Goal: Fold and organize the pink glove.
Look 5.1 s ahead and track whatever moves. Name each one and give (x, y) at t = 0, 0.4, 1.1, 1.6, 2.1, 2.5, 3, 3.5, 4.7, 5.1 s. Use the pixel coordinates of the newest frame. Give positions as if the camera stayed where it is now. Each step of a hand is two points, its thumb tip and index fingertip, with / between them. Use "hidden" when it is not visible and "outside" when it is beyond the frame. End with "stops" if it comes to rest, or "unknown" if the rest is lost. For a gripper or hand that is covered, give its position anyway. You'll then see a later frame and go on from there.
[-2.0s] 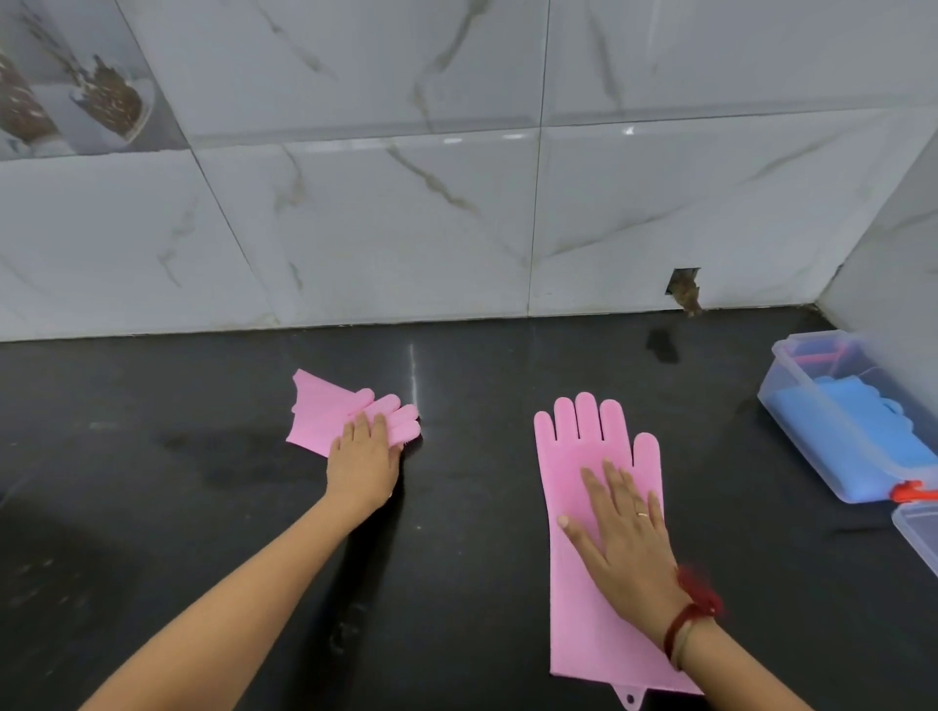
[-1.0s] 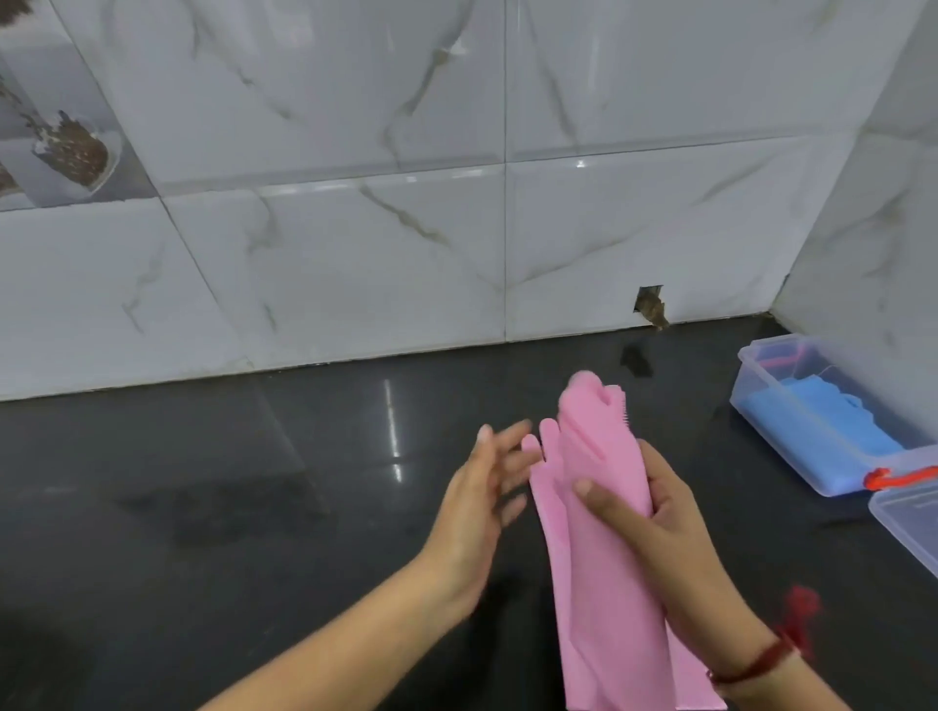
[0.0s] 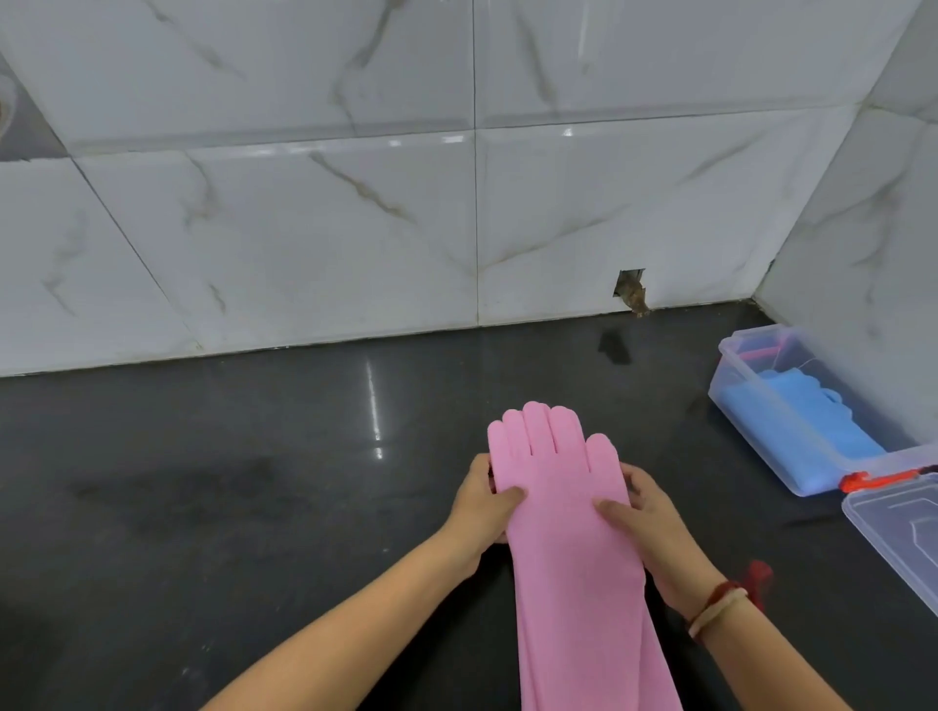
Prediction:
pink rubber glove: (575, 557) (575, 562) (572, 582) (574, 573) (568, 546) (573, 543) (573, 567) (565, 562) (544, 521) (545, 509)
pink rubber glove: (657, 667) (667, 694) hidden hidden hidden hidden hidden hidden hidden hidden
left hand: (519, 487)/(514, 460) (520, 481)/(507, 456) (514, 542)/(501, 496) (525, 440)/(502, 426) (506, 421)/(504, 431) (507, 421)/(495, 408) (541, 703)/(558, 584) (546, 688)/(555, 583) (505, 527)/(466, 570) (573, 640)/(570, 539)
right hand: (595, 498)/(600, 464) (607, 500)/(625, 466) (609, 582)/(622, 519) (601, 467)/(620, 444) (580, 418)/(571, 420) (593, 418)/(588, 406) outside/(594, 602) (634, 675)/(636, 666) (589, 528)/(592, 482) (590, 525)/(596, 475)

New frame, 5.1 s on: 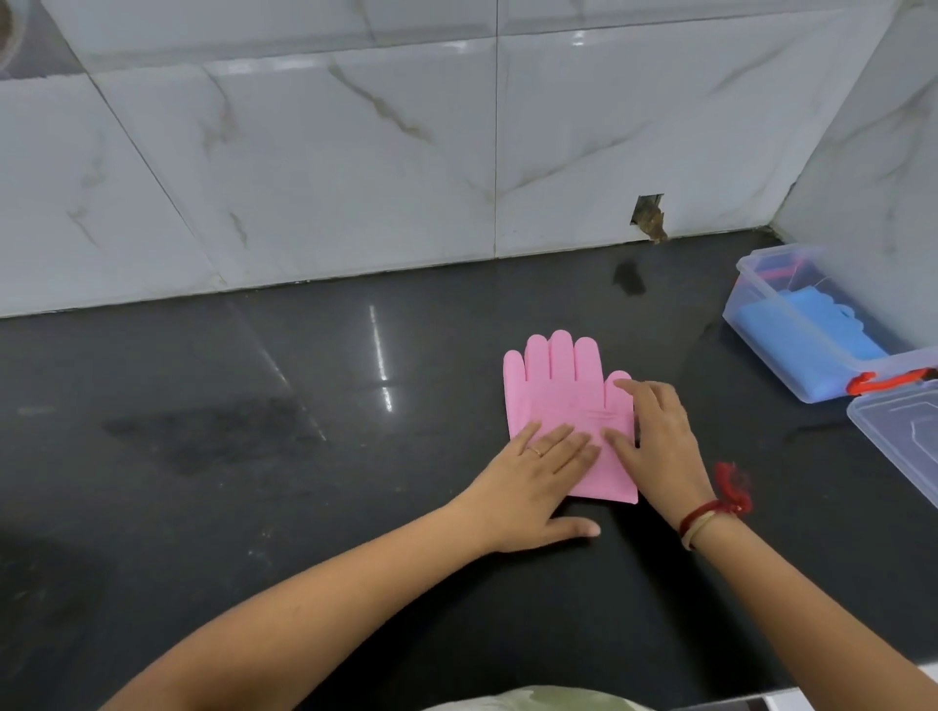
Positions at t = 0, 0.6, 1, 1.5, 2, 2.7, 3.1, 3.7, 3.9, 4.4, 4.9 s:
pink rubber glove: (569, 413) (570, 418) (570, 397) (563, 426) (547, 414) (542, 391) (548, 407) (562, 403) (560, 401) (551, 408) (539, 407)
left hand: (596, 520)/(592, 439) (531, 487)/(548, 411) (533, 410)/(530, 435) (537, 448)/(523, 435) (522, 415)/(497, 406) (570, 446)/(553, 378) (561, 451)/(533, 380) (552, 431)/(527, 378) (552, 434)/(527, 379) (555, 450)/(530, 383) (453, 423)/(510, 479)
right hand: (611, 427)/(617, 382) (592, 501)/(605, 417) (622, 450)/(612, 422) (619, 420)/(636, 448) (600, 398)/(607, 407) (536, 440)/(539, 379) (552, 428)/(579, 374) (648, 428)/(580, 481) (625, 366)/(565, 426) (546, 398)/(557, 400) (555, 402)/(562, 406)

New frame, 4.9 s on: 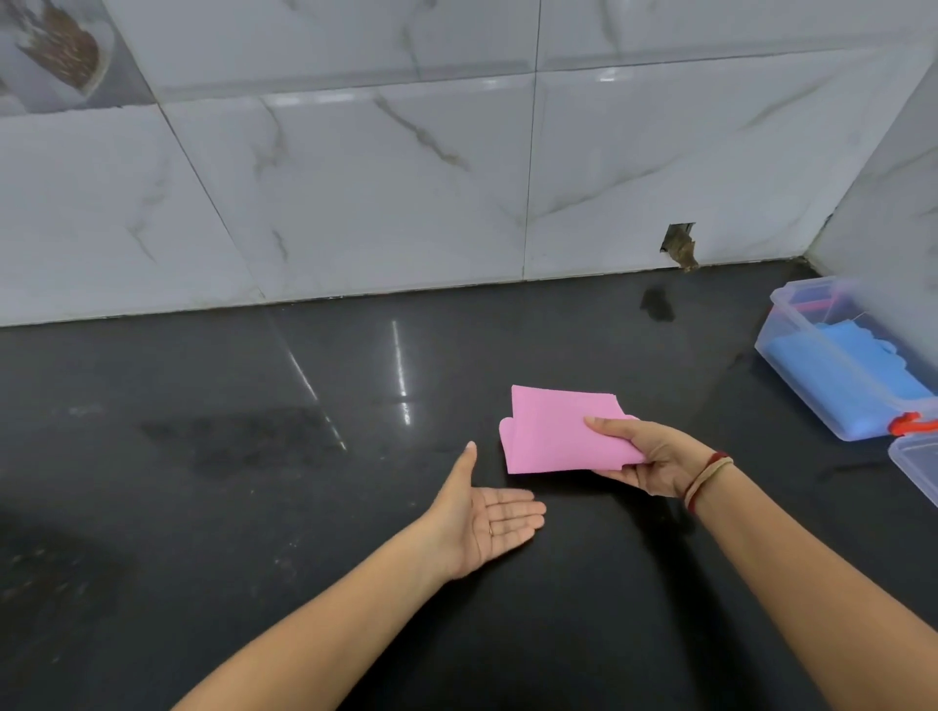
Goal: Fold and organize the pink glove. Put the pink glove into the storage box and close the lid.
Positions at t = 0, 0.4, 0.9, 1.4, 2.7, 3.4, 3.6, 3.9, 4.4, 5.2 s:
pink rubber glove: (564, 431) (571, 443) (576, 456) (620, 464) (921, 314) (860, 355) (857, 358) (883, 374) (854, 323) (876, 343)
left hand: (479, 443)/(534, 503) (522, 393)/(545, 443) (565, 440)/(549, 432) (583, 417)/(592, 435) (901, 257)/(860, 283) (857, 306)/(832, 306) (867, 318)/(840, 296) (914, 333)/(901, 297) (862, 381)/(874, 322) outside
right hand: (581, 427)/(587, 431) (586, 442)/(593, 445) (590, 453)/(598, 455) (637, 480)/(625, 467) outside (905, 357)/(907, 360) (894, 357)/(908, 354) (928, 335)/(912, 332) (855, 390)/(873, 335) outside

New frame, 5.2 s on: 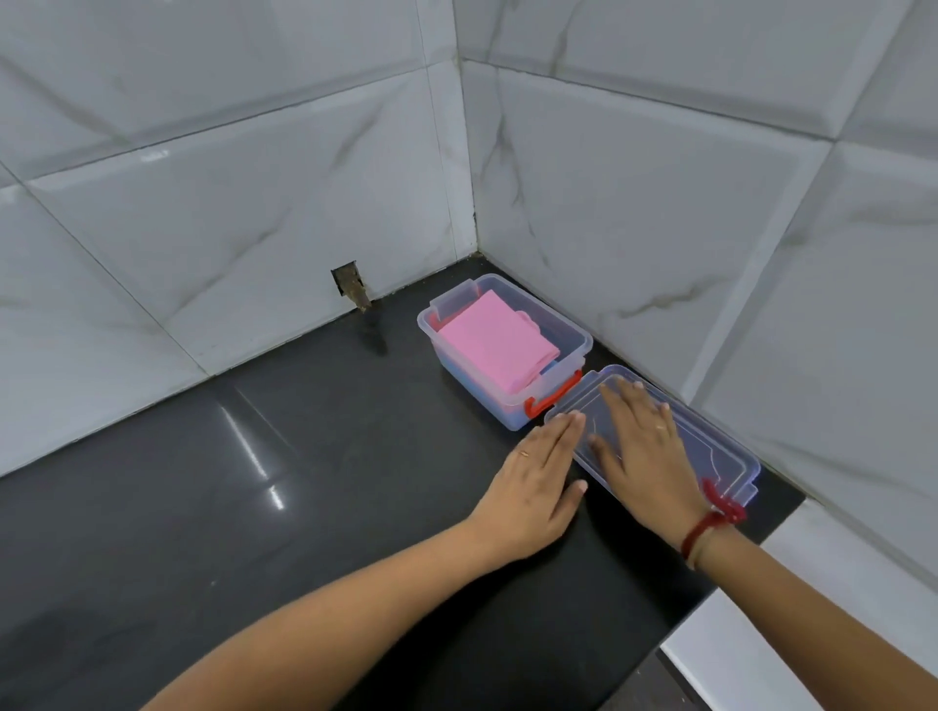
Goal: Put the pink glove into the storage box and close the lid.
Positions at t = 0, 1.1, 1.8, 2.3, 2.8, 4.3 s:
clear plastic box lid: (667, 437) (518, 450) (519, 342) (511, 344) (509, 342) (503, 341)
left hand: (584, 479)/(579, 413) (492, 419)/(456, 402) (458, 335)/(448, 339) (452, 332)/(433, 334) (448, 326)/(423, 326) (463, 309)/(452, 297)
right hand: (590, 432)/(602, 380) (542, 449)/(574, 462) (545, 292)/(548, 298) (544, 296)/(549, 311) (545, 293)/(549, 305) (534, 291)/(537, 309)

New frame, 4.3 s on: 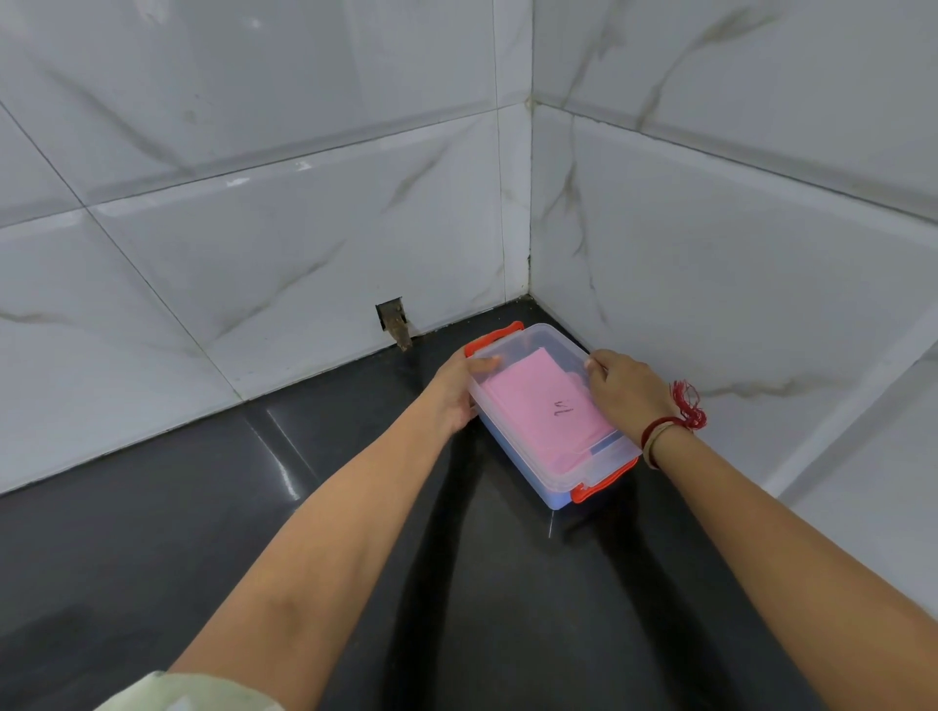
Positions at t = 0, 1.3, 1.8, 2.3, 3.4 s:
clear plastic box lid: (551, 406) (556, 400) (553, 397) (552, 408) (593, 391)
clear storage box with red latches: (551, 416) (558, 421) (553, 417) (555, 435) (593, 413)
left hand: (510, 366)/(498, 348) (610, 486)/(586, 428) (605, 474)/(586, 434) (540, 426)/(489, 383) (562, 400)/(514, 356)
right hand: (591, 355)/(591, 373) (658, 455)/(624, 413) (642, 441)/(618, 429) (593, 421)/(599, 395) (585, 419)/(592, 375)

